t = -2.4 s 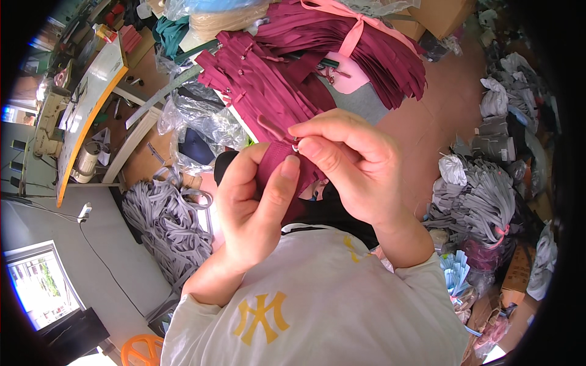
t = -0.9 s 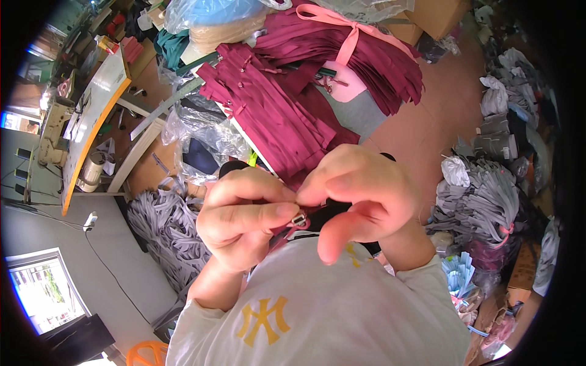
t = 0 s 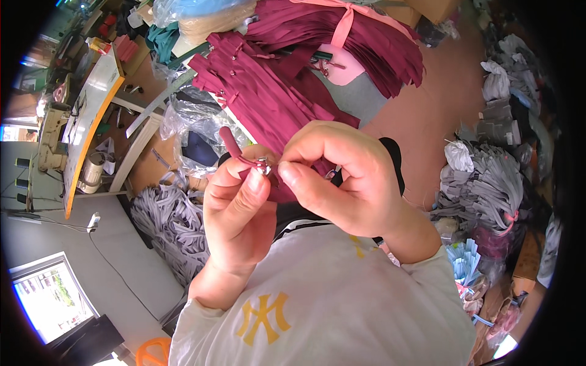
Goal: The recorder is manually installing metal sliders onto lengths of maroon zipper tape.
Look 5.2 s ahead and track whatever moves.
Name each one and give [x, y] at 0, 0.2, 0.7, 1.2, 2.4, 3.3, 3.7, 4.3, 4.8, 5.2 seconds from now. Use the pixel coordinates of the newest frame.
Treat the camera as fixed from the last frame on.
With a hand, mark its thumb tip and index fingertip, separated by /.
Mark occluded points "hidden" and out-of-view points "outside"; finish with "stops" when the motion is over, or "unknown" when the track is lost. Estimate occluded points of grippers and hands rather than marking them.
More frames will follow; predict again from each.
maroon zipper tape: [282, 186] [280, 183] [283, 180] [289, 170] [276, 187] [280, 188] [280, 189] [283, 188] [283, 186] [283, 180]
metal slider with maroon pull: [263, 167] [264, 164] [265, 167] [278, 181] [275, 235] [263, 170] [264, 169] [273, 159] [273, 162] [278, 158]
left hand: [258, 182]/[252, 162] [257, 182]/[257, 166] [262, 184]/[253, 168] [269, 192]/[266, 173] [268, 234]/[271, 223] [259, 190]/[252, 167] [256, 188]/[251, 169] [263, 185]/[259, 158] [262, 186]/[254, 170] [264, 184]/[253, 162]
right hand: [291, 172]/[295, 169] [289, 179]/[296, 171] [287, 173]/[280, 160] [292, 175]/[289, 156] [290, 212]/[290, 204] [287, 181]/[284, 163] [290, 178]/[291, 169] [292, 167]/[283, 146] [293, 165]/[281, 149] [298, 160]/[287, 145]

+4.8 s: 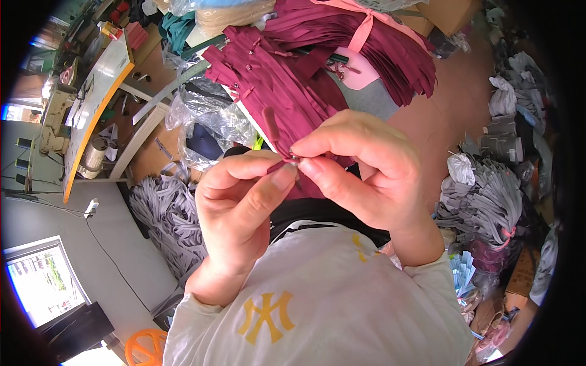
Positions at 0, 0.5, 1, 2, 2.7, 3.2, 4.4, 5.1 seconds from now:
maroon zipper tape: [302, 183] [303, 177] [302, 185] [301, 184] [297, 218] [299, 206] [300, 196] [305, 171]
metal slider with maroon pull: [294, 158] [299, 154] [296, 157] [306, 216] [289, 228] [295, 242] [317, 223] [306, 202]
left hand: [279, 182]/[274, 165] [281, 180]/[273, 157] [283, 178]/[273, 159] [292, 219]/[283, 223] [271, 237]/[260, 232] [292, 246]/[267, 247] [305, 220]/[298, 233] [286, 212]/[282, 184]
right hand: [313, 163]/[304, 146] [318, 158]/[310, 142] [315, 161]/[307, 146] [323, 205]/[324, 193] [312, 204]/[312, 203] [315, 226]/[324, 222] [327, 214]/[325, 199] [326, 199]/[326, 183]

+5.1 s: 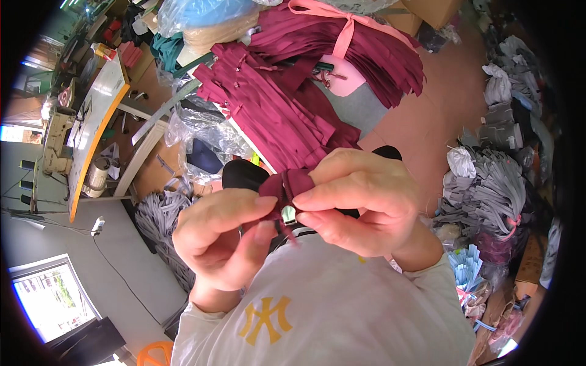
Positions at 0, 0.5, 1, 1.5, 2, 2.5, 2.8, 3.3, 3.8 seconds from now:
maroon zipper tape: [286, 188] [289, 185] [291, 177] [290, 176] [290, 168] [287, 163] [288, 159] [279, 163] [276, 165]
metal slider with maroon pull: [288, 216] [296, 223] [292, 211] [292, 209] [292, 198] [287, 188] [287, 182] [284, 174] [282, 172]
left hand: [272, 226]/[264, 201] [290, 237]/[278, 220] [287, 219]/[278, 209] [280, 215]/[275, 210] [280, 207]/[271, 198] [275, 202]/[272, 196] [279, 198]/[272, 191] [274, 202]/[263, 170] [271, 200]/[259, 166]
right hand: [309, 211]/[303, 198] [308, 226]/[311, 212] [310, 212]/[305, 203] [311, 218]/[304, 197] [305, 203]/[305, 188] [307, 202]/[301, 185] [307, 192]/[303, 183] [306, 180]/[293, 155] [308, 182]/[292, 158]

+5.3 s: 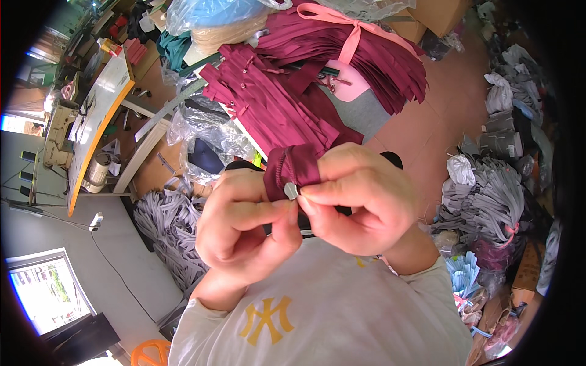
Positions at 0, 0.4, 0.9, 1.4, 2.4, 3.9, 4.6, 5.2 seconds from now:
maroon zipper tape: [291, 169] [289, 168] [295, 176] [300, 184] [283, 183] [287, 176] [268, 169] [262, 163]
metal slider with maroon pull: [290, 191] [288, 181] [294, 202] [297, 171] [277, 157] [288, 174] [281, 182] [280, 172]
left hand: [291, 209]/[282, 205] [281, 207]/[272, 186] [293, 218]/[284, 212] [290, 192]/[277, 171] [256, 159]/[264, 164] [263, 154]/[271, 149] [221, 126]/[234, 119] [252, 141]/[275, 133]
right hand: [308, 194]/[310, 185] [310, 193]/[308, 176] [309, 203]/[314, 198] [316, 170]/[312, 159] [292, 170]/[297, 157] [297, 175]/[300, 165] [297, 211]/[295, 146] [297, 196]/[297, 128]

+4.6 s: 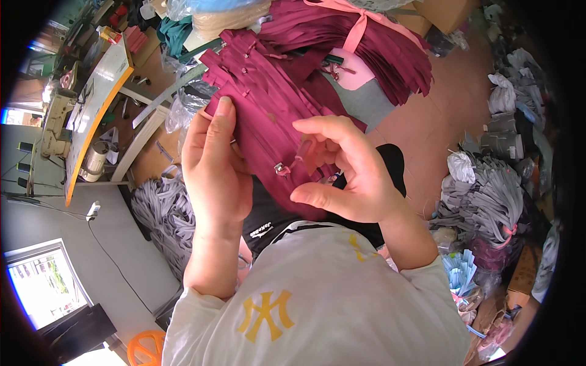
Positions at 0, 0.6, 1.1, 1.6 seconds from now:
maroon zipper tape: [267, 156] [262, 148] [262, 128] [253, 139]
metal slider with maroon pull: [281, 169] [280, 158] [281, 152] [279, 146]
left hand: [219, 110]/[233, 102] [251, 125]/[276, 118] [220, 113]/[260, 105] [223, 147]/[239, 125]
right hand: [297, 200]/[297, 131] [298, 184]/[300, 113] [300, 163]/[309, 109] [303, 183]/[317, 130]

